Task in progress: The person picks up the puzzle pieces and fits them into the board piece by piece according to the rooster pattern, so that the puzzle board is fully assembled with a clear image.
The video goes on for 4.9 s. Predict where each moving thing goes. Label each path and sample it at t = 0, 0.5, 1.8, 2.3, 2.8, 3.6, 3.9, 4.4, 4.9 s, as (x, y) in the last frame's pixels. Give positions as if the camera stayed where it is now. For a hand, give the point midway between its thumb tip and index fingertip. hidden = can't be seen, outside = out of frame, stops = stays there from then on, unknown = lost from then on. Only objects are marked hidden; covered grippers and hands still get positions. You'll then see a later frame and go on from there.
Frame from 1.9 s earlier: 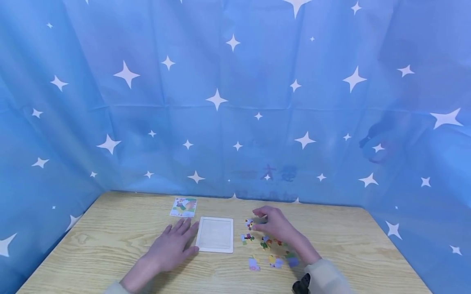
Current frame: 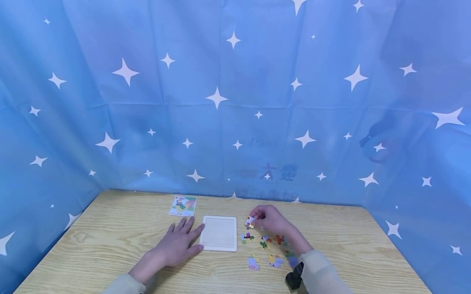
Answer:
rooster-head corner puzzle piece: (249, 222) (245, 216) (215, 220) (210, 222) stops
right hand: (256, 220) (252, 214) (220, 217) (216, 218) (216, 218) (214, 224) stops

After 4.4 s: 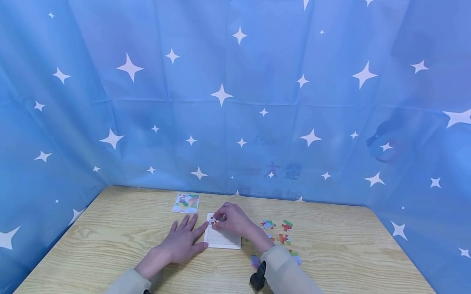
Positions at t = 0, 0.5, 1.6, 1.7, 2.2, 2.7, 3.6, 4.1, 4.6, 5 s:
blue-green sky edge puzzle piece: (268, 225) (268, 225) (268, 225) (268, 225) (268, 225) (268, 225) (268, 223) (267, 222) (250, 219) (231, 220)
right hand: (218, 223) (219, 221) (229, 212) (238, 210) (268, 213) (274, 223) (273, 224) (273, 222) (255, 218) (238, 219)

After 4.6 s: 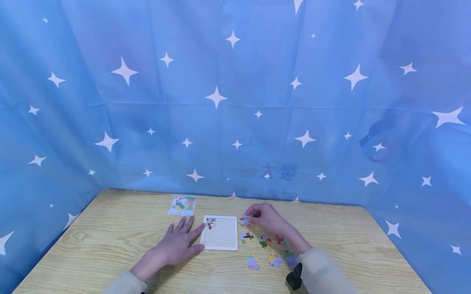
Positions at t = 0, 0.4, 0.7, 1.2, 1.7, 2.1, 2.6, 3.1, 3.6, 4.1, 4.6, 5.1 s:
blue-green sky edge puzzle piece: (246, 220) (227, 221) (222, 221) stops
right hand: (251, 220) (234, 220) (229, 220) (226, 220) (224, 222) (224, 222) (221, 224) (224, 221) (254, 212) (279, 215) (289, 221) (288, 226)

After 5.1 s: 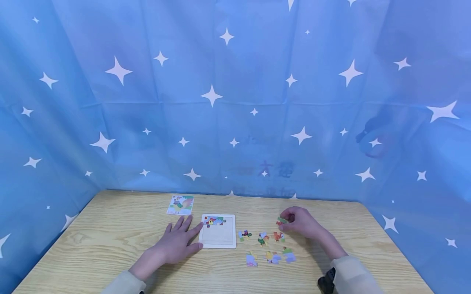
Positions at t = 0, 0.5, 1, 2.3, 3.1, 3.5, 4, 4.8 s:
green and red corner puzzle piece: (282, 222) (282, 221) (274, 219) (229, 221) stops
right hand: (286, 224) (285, 223) (279, 218) (233, 218) (230, 221) (230, 220) (232, 222) (231, 223)

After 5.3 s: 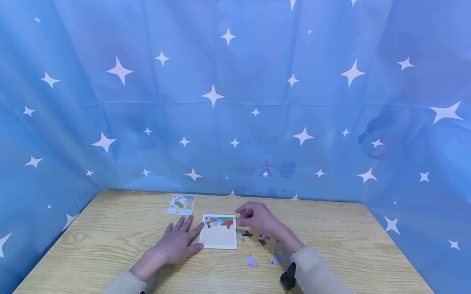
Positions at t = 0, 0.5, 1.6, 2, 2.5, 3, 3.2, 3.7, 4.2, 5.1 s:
blue and dark red edge puzzle piece: (246, 235) (245, 235) (244, 235) (239, 230) (229, 226) (214, 227) (211, 227) stops
right hand: (241, 218) (252, 233) (253, 234) (245, 228) (235, 223) (222, 224) (219, 225) (217, 228) stops

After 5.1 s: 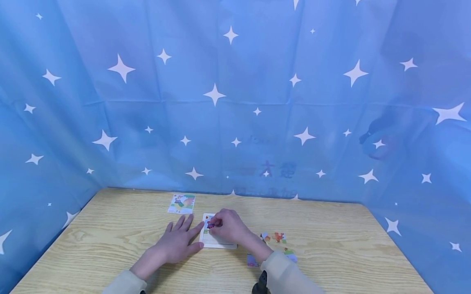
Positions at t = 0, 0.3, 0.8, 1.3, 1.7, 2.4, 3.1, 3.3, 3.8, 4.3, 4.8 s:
right hand: (215, 229) (214, 229) (217, 229) (217, 230) (222, 224) (256, 224) (264, 231) (267, 235) (268, 241) stops

